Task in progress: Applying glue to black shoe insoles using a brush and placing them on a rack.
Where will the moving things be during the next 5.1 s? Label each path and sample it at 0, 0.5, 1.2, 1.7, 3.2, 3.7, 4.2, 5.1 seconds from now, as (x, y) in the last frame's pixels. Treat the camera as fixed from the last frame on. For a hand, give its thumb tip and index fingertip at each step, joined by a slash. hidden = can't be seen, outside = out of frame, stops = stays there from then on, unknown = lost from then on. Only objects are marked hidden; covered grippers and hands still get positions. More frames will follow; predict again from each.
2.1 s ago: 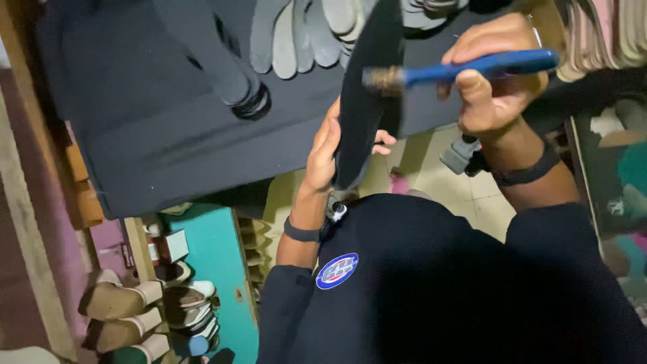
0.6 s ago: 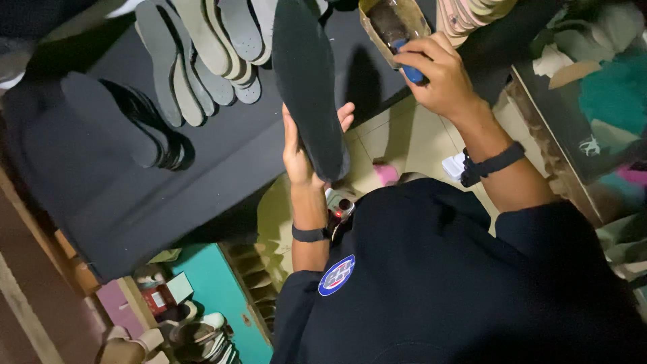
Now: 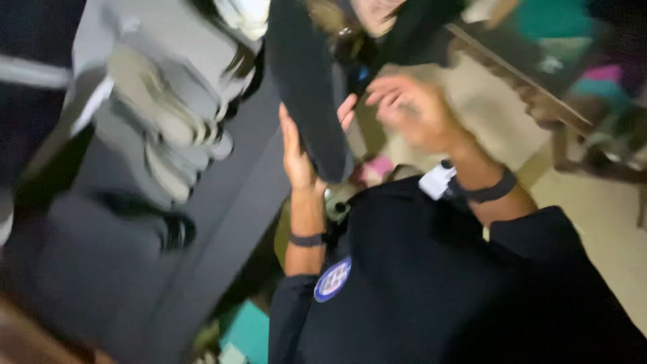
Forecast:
black shoe insole: (306, 86) (463, 12) outside outside outside outside hidden hidden
left hand: (284, 121)/(291, 87) (419, 41)/(432, 22) outside outside outside outside outside (314, 94)/(310, 81)
right hand: (385, 111)/(375, 86) (459, 101)/(472, 64) (600, 12)/outside outside outside outside outside (383, 5)/outside

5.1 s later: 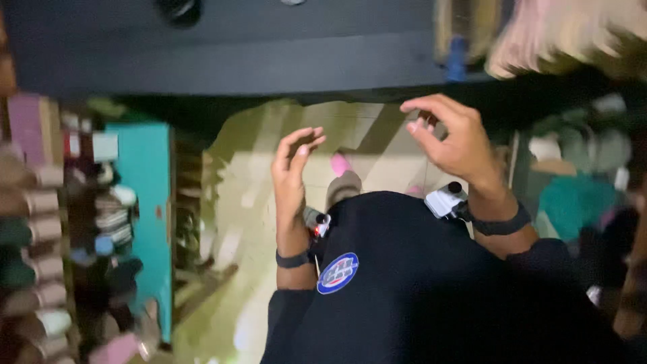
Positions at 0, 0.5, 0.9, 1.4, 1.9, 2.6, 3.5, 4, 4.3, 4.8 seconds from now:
blue-handled glue brush: (457, 49) (457, 49) (457, 49) hidden hidden hidden (350, 126) (362, 130) (380, 143) (399, 149)
black shoe insole: hidden hidden hidden (139, 50) (130, 65) (157, 112) (230, 146) (249, 146) (249, 142) (258, 137)
left hand: (305, 147)/(310, 131) (185, 172)/(187, 154) (127, 196)/(129, 180) (138, 195)/(142, 179) (140, 157)/(151, 131) (140, 129)/(180, 94) (210, 156)/(245, 132) (233, 156)/(265, 136) (232, 153)/(268, 134) (240, 144)/(275, 125)
right hand: (411, 126)/(406, 105) (185, 32)/(186, 25) unknown

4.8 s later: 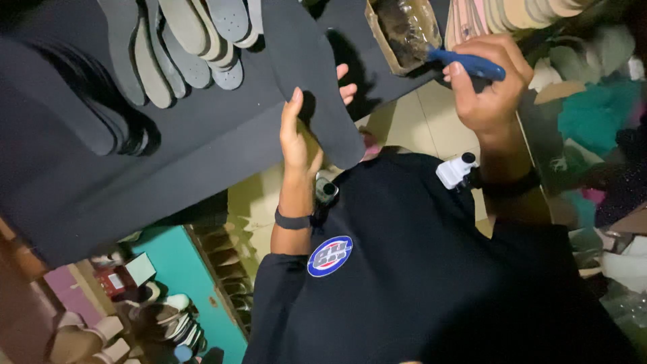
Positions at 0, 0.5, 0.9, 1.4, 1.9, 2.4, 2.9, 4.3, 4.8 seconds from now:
blue-handled glue brush: (455, 60) (468, 57) (489, 59) (432, 110) (406, 71) (432, 75) (394, 111) (447, 58) (434, 94)
black shoe insole: (310, 81) (319, 75) (342, 69) (366, 80) (361, 78) (366, 76) (358, 71) (372, 75) (367, 74)
left hand: (297, 91)/(324, 63) (303, 85)/(336, 59) (295, 74)/(358, 49) (327, 74)/(392, 67) (324, 74)/(384, 63) (328, 72)/(383, 59) (318, 67)/(372, 52) (334, 77)/(386, 63) (324, 78)/(380, 92)
right hand: (451, 67)/(457, 55) (468, 59)/(473, 45) (489, 66)/(498, 49) (446, 113)/(441, 100) (413, 92)/(420, 80) (438, 74)/(431, 58) (389, 125)/(397, 119) (444, 74)/(448, 56) (434, 93)/(427, 79)

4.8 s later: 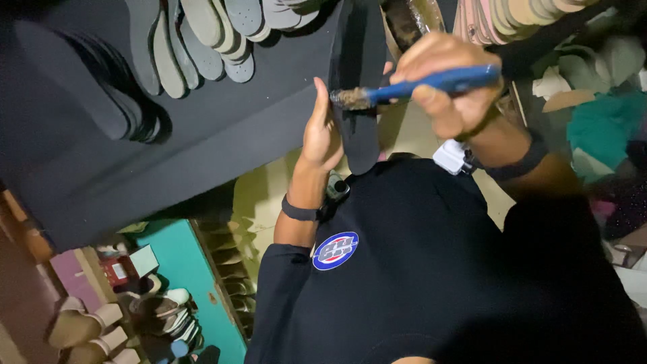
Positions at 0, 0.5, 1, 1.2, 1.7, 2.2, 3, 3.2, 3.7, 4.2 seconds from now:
blue-handled glue brush: (417, 88) (385, 101) (449, 17) (423, 46) (447, 28) (422, 77) (412, 63) (394, 80) (408, 102) (386, 151)
black shoe insole: (357, 77) (355, 77) (359, 79) (363, 80) (359, 82) (353, 84) (351, 86) (348, 85) (338, 87) (336, 90)
left hand: (315, 83)/(371, 94) (317, 82)/(368, 70) (320, 83)/(372, 71) (322, 83)/(375, 73) (319, 88)/(374, 78) (313, 88)/(370, 80) (311, 91)/(364, 78) (308, 88)/(362, 79) (296, 88)/(354, 74) (291, 87)/(353, 72)
right hand: (419, 88)/(411, 75) (374, 119)/(382, 111) (447, 23)/(442, 15) (422, 60)/(430, 40) (444, 41)/(450, 17) (420, 93)/(428, 76) (399, 81)/(413, 64) (379, 98)/(394, 90) (404, 113)/(403, 97) (383, 168)/(381, 153)

